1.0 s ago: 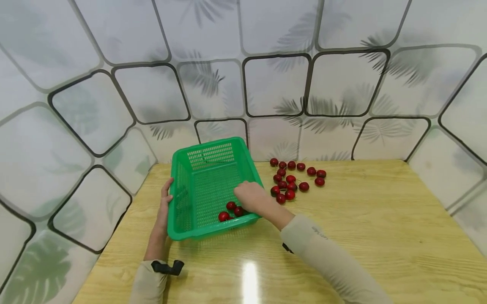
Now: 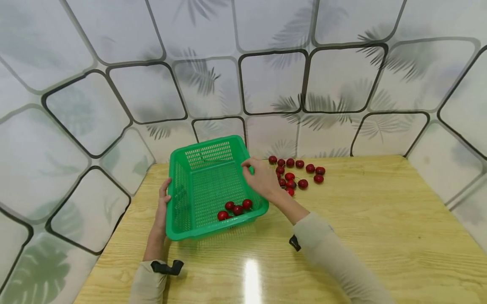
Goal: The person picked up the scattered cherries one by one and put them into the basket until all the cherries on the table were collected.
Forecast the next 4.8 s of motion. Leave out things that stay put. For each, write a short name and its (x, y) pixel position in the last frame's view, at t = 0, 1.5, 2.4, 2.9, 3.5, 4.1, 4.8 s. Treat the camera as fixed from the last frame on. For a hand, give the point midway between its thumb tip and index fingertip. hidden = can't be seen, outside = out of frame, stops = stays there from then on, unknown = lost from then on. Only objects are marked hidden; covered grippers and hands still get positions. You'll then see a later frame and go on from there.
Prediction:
red cherry: (303, 184) (305, 190) (269, 164) (228, 199) (222, 207) (220, 207) (217, 208)
right hand: (244, 167) (300, 176) (271, 158) (230, 193) (226, 201) (230, 205) (233, 206)

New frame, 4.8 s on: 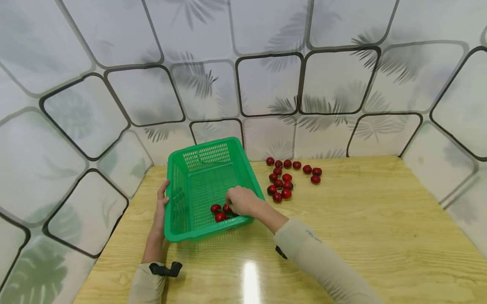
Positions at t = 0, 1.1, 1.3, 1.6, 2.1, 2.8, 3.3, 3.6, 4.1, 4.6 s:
red cherry: (215, 209) (209, 218) stops
red cherry: (287, 177) (287, 177) (287, 177) (287, 177) (288, 177) (291, 178) (285, 169) (272, 163) (240, 179) (235, 195)
right hand: (231, 207) (263, 163) (290, 174) (297, 185) (300, 185) (302, 183) (293, 174) (282, 169) (251, 181) (242, 194)

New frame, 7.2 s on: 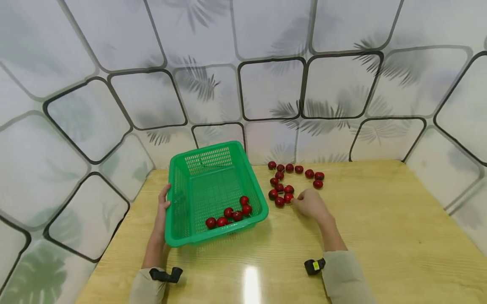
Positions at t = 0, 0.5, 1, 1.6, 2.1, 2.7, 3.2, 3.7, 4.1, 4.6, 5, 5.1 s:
red cherry: (288, 198) (289, 197) (289, 192) (266, 177) (237, 184) (223, 197) (233, 206) stops
right hand: (295, 203) (296, 206) (292, 196) (270, 185) (246, 192) (236, 197) (236, 205) (236, 206) (230, 195) (253, 175) (277, 178) (282, 184)

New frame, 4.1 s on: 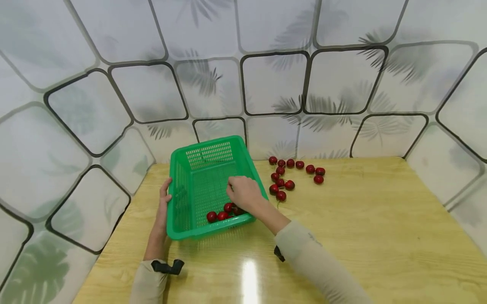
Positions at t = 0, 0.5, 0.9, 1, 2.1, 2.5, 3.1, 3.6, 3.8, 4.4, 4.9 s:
red cherry: (281, 196) (281, 196) (281, 196) (281, 196) (280, 196) (284, 195) (278, 179) (231, 193) (226, 205) (229, 195) (229, 195)
right hand: (231, 190) (254, 171) (278, 174) (283, 180) (286, 209) (291, 207) (282, 184) (240, 193) (236, 202) (237, 206) (237, 199)

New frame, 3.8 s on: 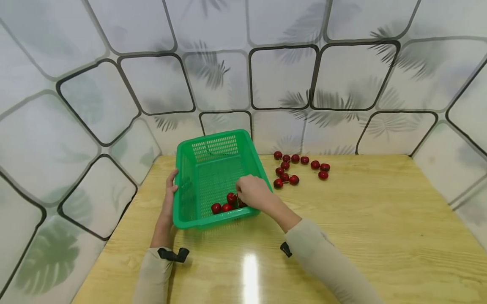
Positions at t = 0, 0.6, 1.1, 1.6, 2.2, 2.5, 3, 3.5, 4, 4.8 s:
red cherry: (231, 198) (234, 188) (236, 187) stops
red cherry: (279, 183) (279, 183) (279, 183) (279, 183) (279, 183) (279, 183) (280, 183) (281, 180) (269, 158) (232, 194)
right hand: (241, 195) (242, 199) (242, 193) (281, 168) (290, 184) (290, 186) (292, 189) (291, 184) (279, 165) (242, 197)

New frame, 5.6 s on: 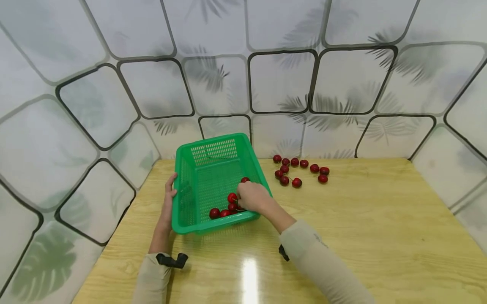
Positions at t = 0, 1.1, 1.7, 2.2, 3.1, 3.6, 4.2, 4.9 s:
red cherry: (297, 182) (297, 182) hidden hidden (286, 168) (256, 162) (237, 188) (238, 190)
right hand: (244, 201) (235, 194) (286, 173) (290, 175) (291, 154) (263, 155) (238, 183) (245, 193)

